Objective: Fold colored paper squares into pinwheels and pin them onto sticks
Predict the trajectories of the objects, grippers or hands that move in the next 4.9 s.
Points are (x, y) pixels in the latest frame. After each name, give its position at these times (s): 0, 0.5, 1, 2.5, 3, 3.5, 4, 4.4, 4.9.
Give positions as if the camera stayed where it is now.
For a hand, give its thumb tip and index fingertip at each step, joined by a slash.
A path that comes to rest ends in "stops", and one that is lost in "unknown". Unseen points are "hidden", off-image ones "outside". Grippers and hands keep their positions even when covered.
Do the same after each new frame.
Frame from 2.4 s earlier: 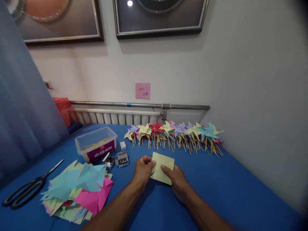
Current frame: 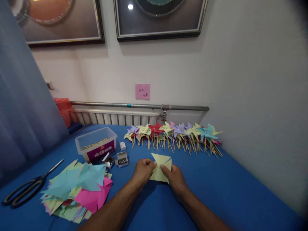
left hand: (158, 161)/(154, 167) (158, 162)/(155, 166) (159, 164)/(155, 166) (157, 165)/(154, 167) (157, 166)/(155, 168) (157, 168)/(155, 168) (161, 165)/(156, 169) (160, 164)/(157, 169) (162, 167)/(156, 169)
right hand: (159, 164)/(157, 163) (159, 165)/(157, 163) (158, 165)/(156, 163) (164, 159)/(160, 162) (160, 163)/(160, 163) stops

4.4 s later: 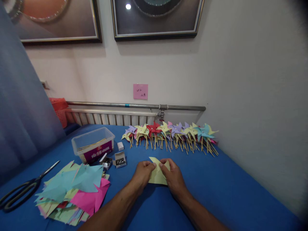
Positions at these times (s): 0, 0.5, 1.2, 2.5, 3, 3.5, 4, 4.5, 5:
pale yellow pinwheel paper: (158, 171) (158, 172) (153, 165) (156, 170) (156, 169) (155, 171) (155, 171) (149, 163) (151, 162)
left hand: (158, 163)/(154, 169) (159, 167)/(153, 169) (151, 161)/(149, 162) (156, 166)/(154, 167) (157, 166)/(153, 167) (157, 167)/(153, 167) (157, 167)/(153, 168) (149, 158)/(144, 160) (154, 160)/(151, 162)
right hand: (159, 163)/(160, 163) (159, 163)/(160, 163) (160, 162)/(160, 153) (158, 164)/(159, 162) (157, 166)/(159, 160) (156, 167)/(158, 161) (157, 165)/(158, 158) (155, 175)/(153, 164) (156, 165)/(154, 170)

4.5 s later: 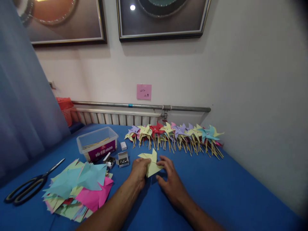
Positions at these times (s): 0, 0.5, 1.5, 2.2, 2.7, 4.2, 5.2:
pale yellow pinwheel paper: (152, 164) (155, 162) (157, 165) (158, 165) (158, 166) (161, 168) (162, 168)
left hand: (152, 159)/(147, 161) (157, 161)/(154, 163) (159, 165)/(156, 166) (159, 165)/(157, 166) (160, 166)/(157, 167) stops
right hand: (158, 176)/(156, 165) (160, 166)/(157, 170) (161, 167)/(163, 173) (161, 167)/(164, 174) (160, 168)/(164, 174) (160, 167)/(161, 163) (161, 167)/(158, 164)

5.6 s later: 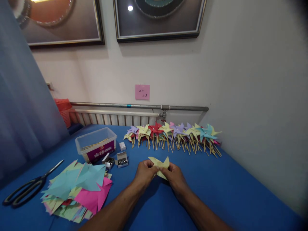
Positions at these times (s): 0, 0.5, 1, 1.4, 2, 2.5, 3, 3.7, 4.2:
left hand: (160, 166)/(155, 169) (160, 167)/(155, 169) (148, 157)/(147, 161) (122, 161)/(122, 162) (121, 159)/(122, 160) (124, 159)/(124, 160) (124, 155)/(124, 157) (136, 168)/(138, 169) (135, 168)/(136, 169)

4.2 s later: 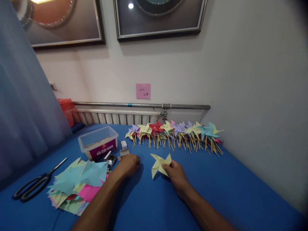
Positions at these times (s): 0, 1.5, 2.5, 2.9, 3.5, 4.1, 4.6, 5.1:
left hand: (136, 165)/(138, 167) (138, 165)/(139, 166) (157, 165)/(159, 167) (157, 164)/(158, 167) stops

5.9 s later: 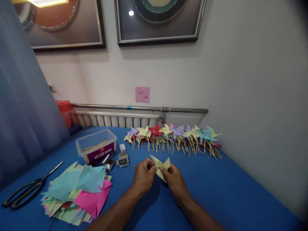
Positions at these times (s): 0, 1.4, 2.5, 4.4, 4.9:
left hand: (155, 166)/(155, 168) (159, 169)/(154, 170) (160, 170)/(155, 170) unknown

